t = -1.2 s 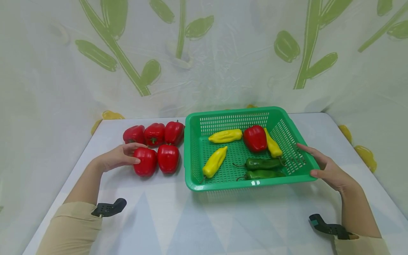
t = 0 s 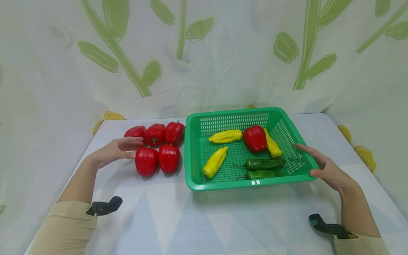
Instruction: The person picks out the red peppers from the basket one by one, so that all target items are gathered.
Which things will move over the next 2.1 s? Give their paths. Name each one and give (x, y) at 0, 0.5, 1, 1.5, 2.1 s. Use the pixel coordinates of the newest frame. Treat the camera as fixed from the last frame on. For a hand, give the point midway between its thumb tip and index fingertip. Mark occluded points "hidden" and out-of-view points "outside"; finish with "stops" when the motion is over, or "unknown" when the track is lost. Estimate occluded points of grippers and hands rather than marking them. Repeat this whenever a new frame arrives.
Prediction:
left hand: (138, 149) (141, 140) (151, 126) (170, 118) (196, 116)

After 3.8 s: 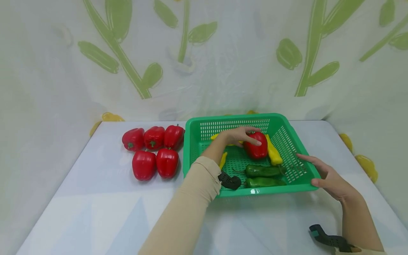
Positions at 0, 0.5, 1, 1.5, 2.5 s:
red bell pepper: (256, 145) (258, 150) (258, 151) (254, 149) (245, 145)
left hand: (260, 137) (261, 146) (263, 148) (259, 145) (250, 139)

